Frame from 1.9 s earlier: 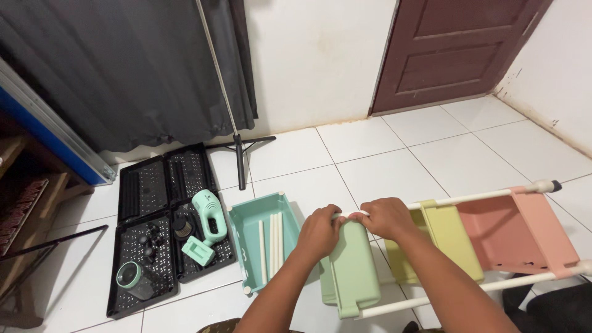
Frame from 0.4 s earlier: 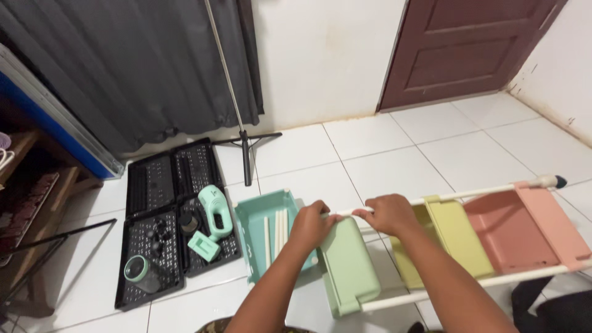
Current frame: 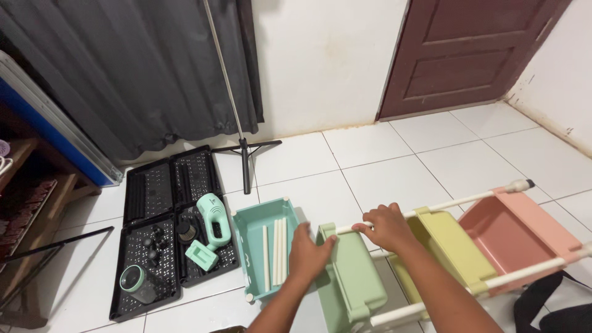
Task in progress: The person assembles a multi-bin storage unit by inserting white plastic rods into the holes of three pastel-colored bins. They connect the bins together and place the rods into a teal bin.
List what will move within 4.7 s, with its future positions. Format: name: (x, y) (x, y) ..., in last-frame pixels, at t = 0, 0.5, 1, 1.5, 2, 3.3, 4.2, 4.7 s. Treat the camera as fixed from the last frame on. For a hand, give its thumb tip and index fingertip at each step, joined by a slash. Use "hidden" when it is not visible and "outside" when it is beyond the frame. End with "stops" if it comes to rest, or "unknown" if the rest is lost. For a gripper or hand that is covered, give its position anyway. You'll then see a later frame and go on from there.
light green plastic bin: (353, 276) (339, 271) (316, 229) (297, 178) (263, 221) stops
wheeled rack with yellow and pink bins: (476, 248) (480, 244) (483, 245) (484, 243) (482, 245) (486, 244) (447, 237) (430, 232)
white plastic rod: (413, 309) (413, 309) (413, 309) (413, 309) (413, 309) (413, 309) (365, 260) (349, 247)
white plastic rod: (377, 222) (378, 216) (382, 215) (382, 209) (381, 208) (344, 189) stops
left hand: (333, 237)/(309, 230) (323, 234)/(324, 242) (293, 200)/(296, 211) (298, 217)/(301, 215) (296, 266)/(299, 263) (276, 258)/(282, 237) (351, 261)/(357, 254) (360, 249)/(352, 237)
right hand: (353, 227)/(366, 224) (362, 218)/(368, 217) (370, 216)/(372, 209) (369, 217)/(373, 211) (369, 218)/(373, 212) (378, 246)/(379, 231) (388, 249)/(391, 236) (386, 250)/(389, 217)

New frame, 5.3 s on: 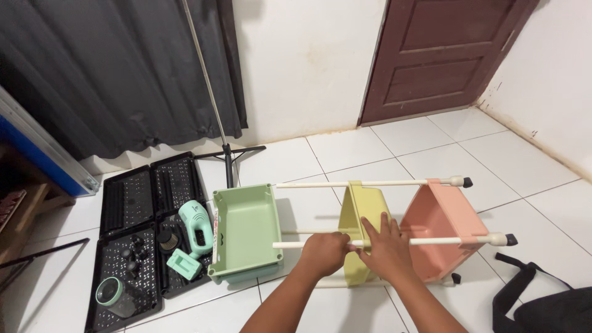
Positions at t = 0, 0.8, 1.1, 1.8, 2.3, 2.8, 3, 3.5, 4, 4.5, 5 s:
white plastic rod: (316, 244) (316, 243) (316, 241) (317, 243) (318, 245) (317, 243) (317, 244) (317, 242) (315, 244) (316, 244) (297, 235)
left hand: (354, 247)/(342, 251) (351, 249)/(343, 247) (348, 249)/(345, 242) (311, 250)/(308, 241) (311, 250)/(304, 245) (303, 249)/(300, 246) (304, 248)/(301, 247) (305, 246)/(302, 247) (290, 249)/(293, 245) (293, 250)/(290, 252) (274, 246)/(271, 239)

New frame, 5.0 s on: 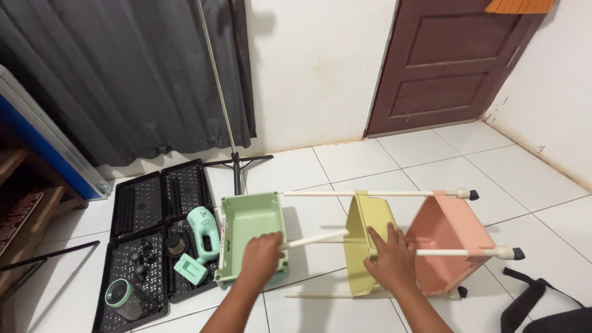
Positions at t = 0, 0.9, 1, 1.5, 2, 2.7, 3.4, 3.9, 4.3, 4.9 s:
wheeled rack with yellow and pink bins: (409, 243) (409, 244) (410, 244) (416, 252) (414, 255) (420, 263) stops
white plastic rod: (305, 241) (246, 249) stops
white plastic rod: (319, 193) (319, 193) (319, 193) (319, 193) (321, 214) (323, 224) stops
left hand: (282, 252)/(279, 245) (258, 258)/(245, 248) (267, 254)/(253, 226) (333, 228)/(330, 202) (331, 228)/(327, 211) (338, 229)/(328, 228) (325, 229)/(316, 234) (326, 234)/(320, 227) (313, 233)/(312, 223) (308, 230)/(304, 230)
right hand: (367, 260)/(370, 226) (371, 261)/(373, 228) (372, 264)/(374, 229) (367, 273)/(383, 251) (368, 249)/(387, 228) (365, 238)/(363, 216) (367, 240)/(364, 218) stops

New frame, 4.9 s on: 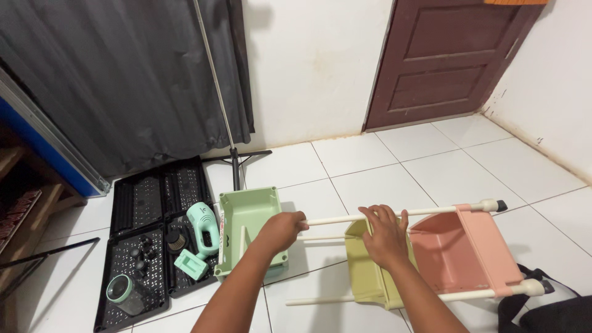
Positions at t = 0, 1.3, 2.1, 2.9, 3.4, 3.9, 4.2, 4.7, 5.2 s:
wheeled rack with yellow and pink bins: (419, 257) (417, 256) (416, 252) (416, 253) (421, 249) (414, 241) (439, 224) (436, 207) (403, 223)
white plastic rod: (324, 221) (320, 222) (268, 232) stops
white plastic rod: (321, 301) (321, 301) (321, 301) (321, 301) (324, 298) (329, 297) (340, 270) (348, 241) (342, 242)
left hand: (306, 224)/(302, 224) (300, 227)/(299, 228) (259, 258)/(242, 243) (307, 278)/(309, 265) (309, 313)/(309, 294) (311, 298)/(312, 292) (317, 278)/(322, 269) (344, 241)/(329, 241) (338, 248)/(321, 244)
right hand: (368, 233)/(362, 209) (367, 233)/(360, 208) (368, 231)/(361, 206) (367, 232)/(360, 206) (365, 219)/(369, 196) (373, 234)/(379, 211) (399, 214)/(413, 189) (381, 240)/(394, 206) (378, 252)/(391, 229)

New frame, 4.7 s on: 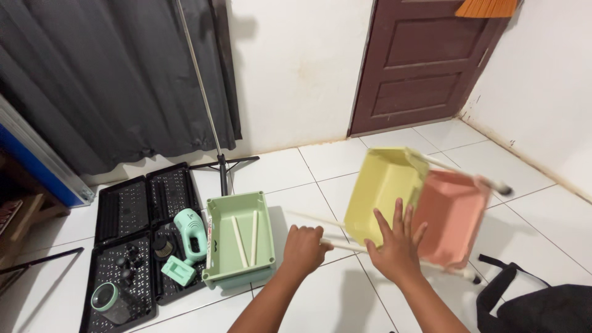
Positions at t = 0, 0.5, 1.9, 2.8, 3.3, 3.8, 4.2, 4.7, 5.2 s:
wheeled rack with yellow and pink bins: (416, 210) (386, 226) (377, 233) (378, 232) (379, 233) (380, 230) (384, 227) (372, 220) (371, 220)
white plastic rod: (331, 242) (326, 244) (310, 263) (283, 249) (229, 247) (249, 237) stops
white plastic rod: (316, 218) (316, 218) (316, 218) (316, 218) (316, 218) (316, 218) (309, 278) (305, 253) (303, 246)
left hand: (331, 245)/(316, 246) (324, 253)/(308, 249) (298, 273)/(295, 269) (271, 266)/(275, 259) (231, 258)/(218, 249) (300, 295)/(300, 273) (320, 283)/(316, 281) (318, 253)/(310, 257) (303, 254)/(298, 251)
right hand: (366, 244)/(377, 210) (364, 256)/(377, 234) (344, 266)/(351, 247) (344, 268)/(351, 248) (345, 271)/(352, 247) (349, 259)/(357, 239) (360, 238)/(367, 213) (341, 263)/(344, 227) (337, 247)/(335, 219)

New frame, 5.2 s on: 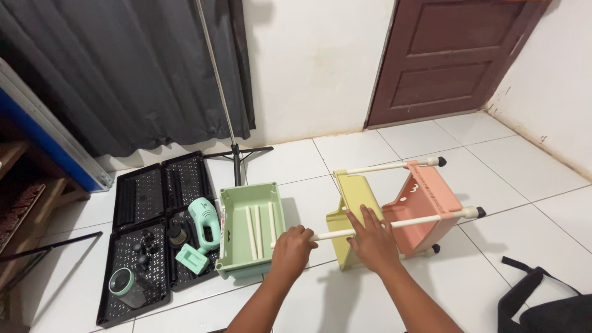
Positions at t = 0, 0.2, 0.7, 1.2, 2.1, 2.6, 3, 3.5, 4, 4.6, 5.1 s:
wheeled rack with yellow and pink bins: (387, 213) (387, 213) (386, 213) (388, 215) (387, 215) (389, 216) (389, 216) (387, 216) (386, 218) (390, 221) (373, 227)
white plastic rod: (315, 237) (314, 235) (317, 236) (310, 232) (312, 232) (312, 231) (276, 228) (243, 232) stops
left hand: (315, 245)/(309, 242) (314, 240)/(311, 242) (317, 239)/(312, 243) (309, 237)/(309, 233) (310, 239)/(307, 236) (309, 235)/(304, 234) (267, 232)/(265, 237) (254, 244)/(233, 222) (332, 247)/(321, 230) (346, 246)/(345, 242) (312, 253)/(311, 248)
right hand: (350, 240)/(349, 211) (349, 238)/(348, 209) (350, 238)/(349, 209) (349, 238)/(349, 209) (349, 238)/(347, 210) (350, 238)/(348, 210) (351, 238)/(350, 210) (351, 239)/(350, 210) (346, 247)/(353, 215) (364, 252)/(375, 220) (334, 257)/(352, 273)

